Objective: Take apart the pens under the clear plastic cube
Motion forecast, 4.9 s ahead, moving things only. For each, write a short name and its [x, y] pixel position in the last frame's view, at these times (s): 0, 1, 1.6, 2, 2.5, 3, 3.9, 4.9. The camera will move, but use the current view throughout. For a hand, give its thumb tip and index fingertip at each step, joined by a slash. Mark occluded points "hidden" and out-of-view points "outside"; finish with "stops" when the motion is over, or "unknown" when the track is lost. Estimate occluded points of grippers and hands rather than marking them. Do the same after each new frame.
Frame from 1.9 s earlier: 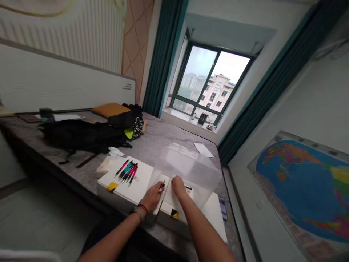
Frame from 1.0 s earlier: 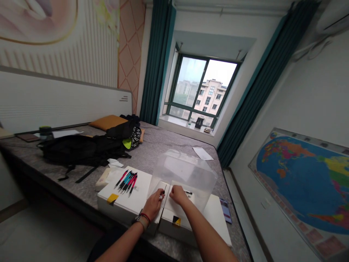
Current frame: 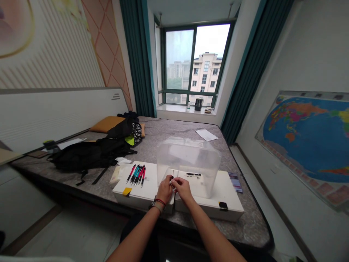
white pen with black grip: [171, 181] [171, 182] [174, 184] [174, 187] [178, 184] [181, 184] stops
left hand: [170, 184]/[172, 177] [172, 181]/[174, 179] [174, 185]/[175, 184] [174, 188]/[176, 186] [176, 186]/[179, 179] [178, 186]/[182, 183] [177, 185]/[181, 183] [176, 184]/[179, 182]
right hand: [173, 181]/[172, 182] [183, 171]/[181, 172] [185, 183]/[182, 184] [177, 186]/[175, 185] [182, 185]/[180, 185] [184, 183]/[185, 184] [183, 178]/[183, 183] [185, 180]/[187, 180]

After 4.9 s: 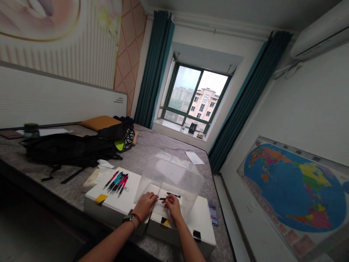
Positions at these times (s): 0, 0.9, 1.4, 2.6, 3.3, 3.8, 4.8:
right hand: [165, 197]/[167, 198] [165, 196]/[165, 198] [165, 197]/[164, 199] [164, 199]/[164, 203] [177, 192]/[171, 197] [175, 193]/[171, 198] [175, 197]/[172, 196]

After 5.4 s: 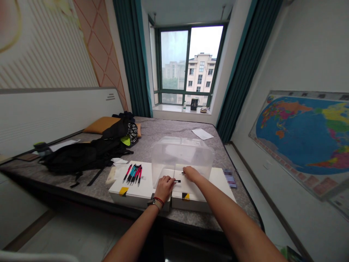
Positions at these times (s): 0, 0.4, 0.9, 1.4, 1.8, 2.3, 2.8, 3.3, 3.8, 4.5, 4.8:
right hand: [186, 173]/[184, 174] [186, 174]/[185, 175] [184, 178]/[185, 177] [182, 182]/[182, 179] [182, 182]/[183, 179] [182, 179]/[183, 180] [182, 181]/[182, 182] [183, 179]/[182, 184] [184, 179]/[183, 182] [183, 179]/[182, 183] [182, 180]/[182, 178]

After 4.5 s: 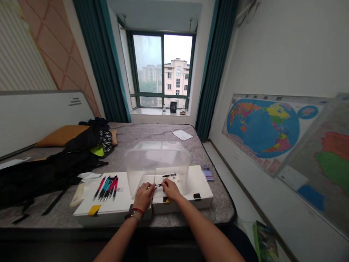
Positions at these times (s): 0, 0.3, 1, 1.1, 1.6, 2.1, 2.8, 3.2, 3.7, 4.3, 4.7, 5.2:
white pen with black grip: [158, 186] [158, 185] [158, 185] [158, 184] [157, 185] [154, 192] [154, 191] [139, 185] [122, 178] [120, 186] stops
left hand: [156, 188]/[157, 184] [157, 188]/[157, 184] [157, 188]/[157, 184] [157, 188]/[157, 184] [156, 187]/[156, 184] [159, 192]/[153, 194] [153, 196]/[161, 193] [108, 216]/[116, 205] [123, 182]/[121, 182] [143, 188]/[145, 184] [160, 178]/[162, 177] [164, 177]/[164, 176]

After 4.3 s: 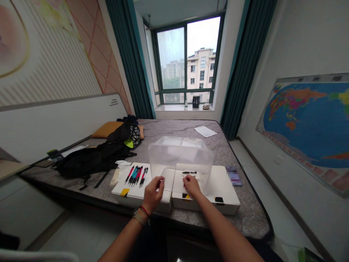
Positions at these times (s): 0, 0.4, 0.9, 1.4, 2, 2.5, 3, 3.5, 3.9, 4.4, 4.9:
black pen grip section: [186, 172] [186, 172] [186, 172] [179, 176] [173, 177] [172, 170] [168, 152] [169, 166] [169, 177] stops
left hand: [162, 182]/[164, 179] [179, 175]/[181, 173] [183, 174]/[184, 173] [177, 178]/[177, 177] [171, 179]/[172, 179] [171, 171]/[171, 172] [170, 157]/[172, 158] [169, 169]/[169, 169] [169, 180]/[169, 181] stops
right hand: [185, 179]/[184, 182] [183, 184]/[181, 185] [182, 185]/[180, 185] [182, 185]/[180, 186] [187, 178]/[183, 177] [177, 174]/[179, 176] [166, 182]/[160, 181] [159, 204]/[158, 208] [191, 171]/[189, 171] [189, 171]/[188, 173] [195, 171]/[192, 170]

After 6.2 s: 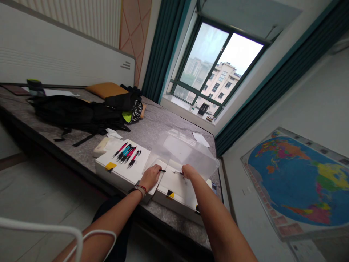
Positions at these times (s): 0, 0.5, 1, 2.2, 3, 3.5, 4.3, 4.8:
right hand: [181, 171]/[183, 166] [181, 171]/[183, 167] [184, 172]/[182, 173] [181, 171]/[180, 171] [173, 173]/[171, 173] [184, 174]/[183, 174] stops

